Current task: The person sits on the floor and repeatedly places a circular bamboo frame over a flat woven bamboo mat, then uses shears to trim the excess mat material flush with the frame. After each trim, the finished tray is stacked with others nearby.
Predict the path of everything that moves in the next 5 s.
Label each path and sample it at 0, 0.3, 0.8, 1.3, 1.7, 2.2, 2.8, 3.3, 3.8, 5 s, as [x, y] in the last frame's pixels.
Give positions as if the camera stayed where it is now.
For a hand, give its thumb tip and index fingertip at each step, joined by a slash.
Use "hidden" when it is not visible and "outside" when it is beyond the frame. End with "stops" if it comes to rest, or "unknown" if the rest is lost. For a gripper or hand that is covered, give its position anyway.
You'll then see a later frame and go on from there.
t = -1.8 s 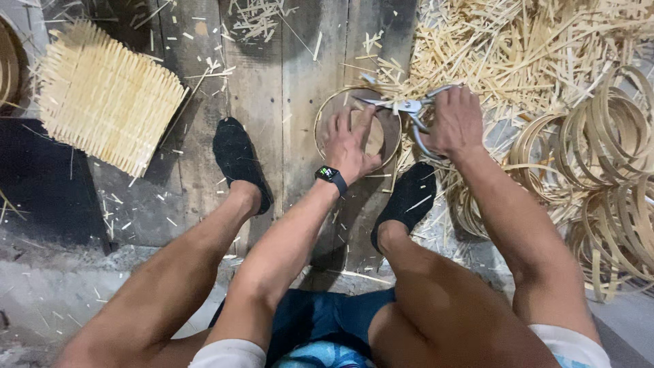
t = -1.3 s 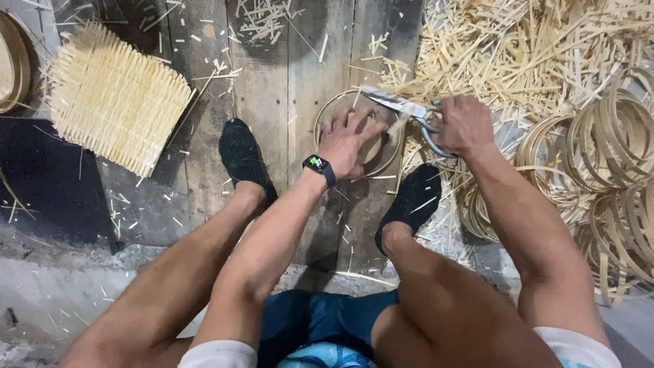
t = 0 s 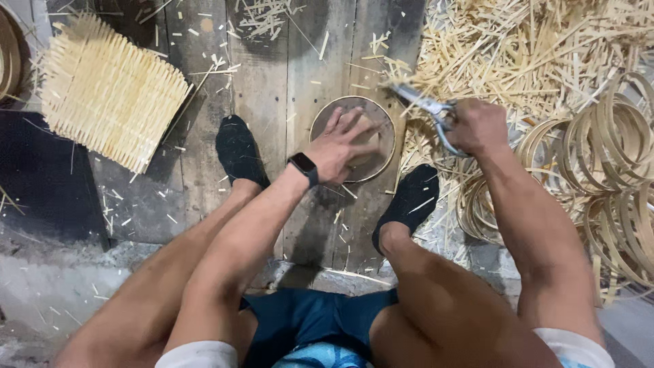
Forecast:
grey-handled metal shears: [433, 108] [485, 82] [495, 79] stops
round wooden mold with knob: [353, 139] [356, 140] [373, 144] [370, 143] [373, 123] [391, 122] [463, 110] [478, 122] [471, 116] [360, 123]
round woven bamboo tray: [353, 139] [356, 141] [371, 145] [369, 142] [372, 123] [379, 115] [335, 104] [357, 105] outside hidden
left hand: [336, 172]/[375, 152] [352, 100]/[346, 98] [386, 94]/[362, 84] [336, 132]/[331, 129] [349, 148]/[355, 145] [359, 145]/[355, 118] [287, 114]/[299, 110] [315, 142]/[338, 132] outside [274, 100]/[273, 79]
right hand: [445, 121]/[459, 122] [468, 118]/[490, 100] [406, 137]/[409, 142] [408, 148]/[411, 149] [399, 151]/[400, 156] [395, 146]/[421, 119] [461, 115]/[494, 100] [459, 126]/[512, 86] [448, 122]/[504, 82] [406, 119]/[397, 128]

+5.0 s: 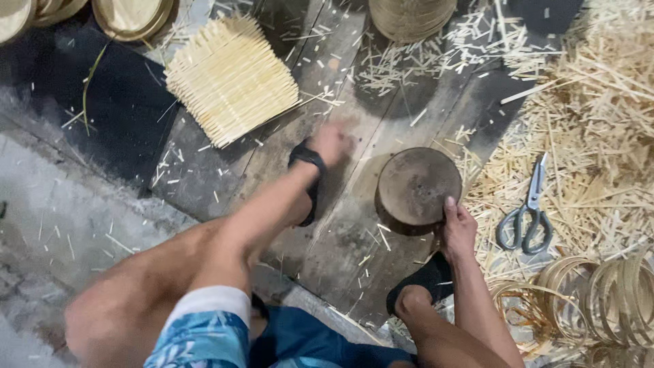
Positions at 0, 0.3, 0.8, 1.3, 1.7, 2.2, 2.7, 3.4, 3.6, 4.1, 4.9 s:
woven bamboo mat: [231, 80] [227, 73] [236, 71] [266, 64] [428, 185] [421, 179] [432, 182] stops
thin bamboo hoop: hidden hidden hidden hidden hidden hidden hidden outside outside [571, 232] [480, 185]
left hand: [347, 143]/[353, 127] [246, 115]/[242, 104] [246, 110]/[255, 104] [265, 90]/[270, 82] [389, 232]/[404, 224] [375, 173]/[370, 166] [378, 156]/[356, 125] [393, 159]/[379, 128] [405, 156]/[392, 124] [515, 150]/[527, 167] [424, 144]/[417, 174]
right hand: [451, 200]/[439, 205] [458, 213]/[445, 218] [452, 216]/[441, 219] [458, 212]/[446, 211] [452, 202]/[454, 196] [447, 199]/[455, 198] [468, 219]/[477, 214] [632, 289]/[634, 286] [641, 298]/[647, 296] [627, 301]/[617, 297] [573, 183]/[542, 202]

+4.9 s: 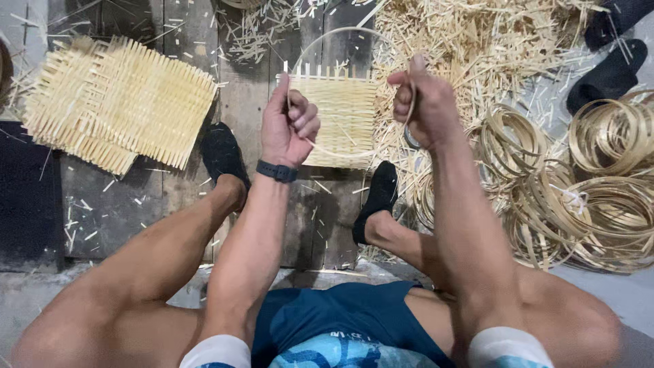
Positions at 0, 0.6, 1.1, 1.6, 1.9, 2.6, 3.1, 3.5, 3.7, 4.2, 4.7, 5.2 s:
woven bamboo mat: [331, 118] [331, 118] [331, 118] [331, 118] [331, 118] [331, 118] [331, 118] [331, 118] [331, 118] [330, 118] [321, 132] [330, 118]
thin bamboo hoop: [349, 92] [340, 74] [337, 117] [336, 113] [326, 128] [322, 129] [323, 130] [321, 131] [323, 130] [330, 127] [323, 138] [328, 121]
left hand: [289, 80]/[296, 110] [329, 107]/[331, 126] [283, 79]/[287, 99] [280, 85]/[286, 104] [284, 119]/[281, 113] [284, 129]/[278, 123] [285, 131]/[280, 124] [284, 131]/[280, 125] [282, 126]/[278, 116] [321, 92]/[321, 86] [314, 93]/[311, 101] [330, 110]/[324, 88]
right hand: [416, 56]/[403, 84] [405, 73]/[383, 82] [397, 87]/[377, 107] [395, 86]/[376, 105] [363, 125]/[367, 120] [358, 127]/[362, 122] [359, 127]/[362, 124] [357, 126]/[360, 122] [342, 139]/[356, 114] [314, 155]/[310, 122] [329, 98]/[331, 105] [428, 85]/[429, 87]

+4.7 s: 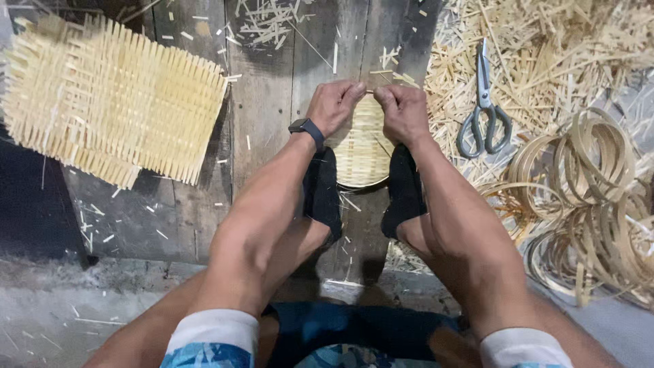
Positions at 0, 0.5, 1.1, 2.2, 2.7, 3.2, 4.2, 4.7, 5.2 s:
grey-handled metal shears: [483, 102] [483, 102] [482, 118] [433, 128] [429, 125] [412, 114] [434, 119] [440, 122] [448, 122]
round wooden mold with knob: hidden [367, 157] [358, 147] [358, 137] [364, 150] [355, 134] [351, 133] [353, 136] [358, 134]
woven bamboo mat: [363, 138] [376, 134] [360, 152] [360, 140] [366, 153] [354, 132] [353, 134] [355, 136] [360, 135]
thin bamboo hoop: [364, 139] [374, 133] [358, 149] [356, 139] [362, 151] [353, 133] [350, 133] [352, 135] [356, 134]
left hand: [360, 85]/[355, 91] [379, 120]/[376, 90] [385, 161]/[340, 120] [372, 158]/[359, 110] [358, 176]/[382, 126] [363, 164]/[376, 117] [362, 169]/[365, 113] [375, 161]/[355, 102] [378, 165]/[370, 106]
right hand: [379, 91]/[380, 98] [525, 97]/[524, 95] [463, 150]/[487, 136] [431, 137]/[451, 129] [427, 138]/[447, 129] [413, 128]/[438, 115] [433, 123]/[449, 114] [428, 124]/[445, 113] [419, 131]/[448, 119]

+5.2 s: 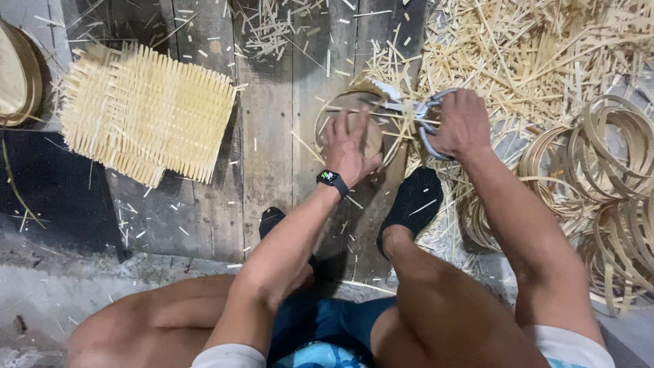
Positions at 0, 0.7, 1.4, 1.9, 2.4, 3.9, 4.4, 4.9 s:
grey-handled metal shears: [415, 109] [464, 98] [521, 95] stops
round wooden mold with knob: [358, 131] [359, 130] [371, 145] [362, 140] [364, 137] [499, 122] [483, 133] [479, 134]
woven bamboo mat: [358, 131] [359, 130] [375, 143] [365, 139] [366, 139] [353, 115] [370, 37] outside
thin bamboo hoop: [358, 131] [359, 130] [375, 143] [365, 139] [366, 139] [353, 115] [370, 37] outside
left hand: [380, 159]/[367, 104] [369, 158]/[368, 109] [384, 99]/[375, 95] [325, 113]/[322, 115] [329, 129]/[329, 124] [344, 98]/[329, 84] [332, 95]/[353, 82] outside
right hand: [422, 126]/[453, 113] [455, 110]/[471, 108] [409, 136]/[411, 138] [488, 91]/[494, 88] [403, 145]/[401, 145] [470, 130]/[526, 105] [451, 136]/[507, 103] [445, 137]/[502, 102]

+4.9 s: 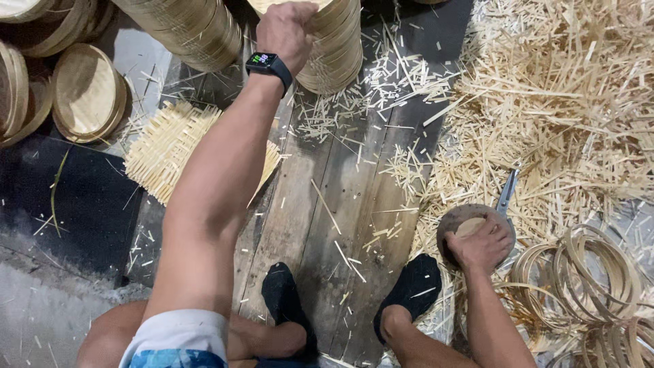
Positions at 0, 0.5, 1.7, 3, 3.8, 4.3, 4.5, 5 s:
round wooden mold with knob: [475, 237] [467, 221] hidden hidden hidden hidden hidden hidden
woven bamboo mat: [296, 3] [305, 27] hidden hidden hidden hidden hidden hidden
thin bamboo hoop: [296, 3] [305, 27] hidden hidden hidden hidden hidden hidden
woven bamboo mat: [223, 158] [223, 158] [391, 213] [380, 204] [392, 217] stops
thin bamboo hoop: hidden hidden hidden hidden [468, 210] [414, 240] [403, 237] [397, 228]
left hand: [303, 28]/[316, 10] [355, 126]/[377, 117] [367, 257]/[383, 239] [348, 208]/[340, 200] [388, 178]/[406, 184] [371, 184]/[361, 204] [363, 183]/[350, 202] [359, 186]/[354, 202]
right hand: [447, 235]/[494, 216] [466, 223]/[470, 207] [421, 224]/[421, 218] [452, 221]/[461, 218] [481, 284]/[478, 277] [467, 207]/[481, 235] [458, 211]/[474, 237] [458, 209]/[457, 229]

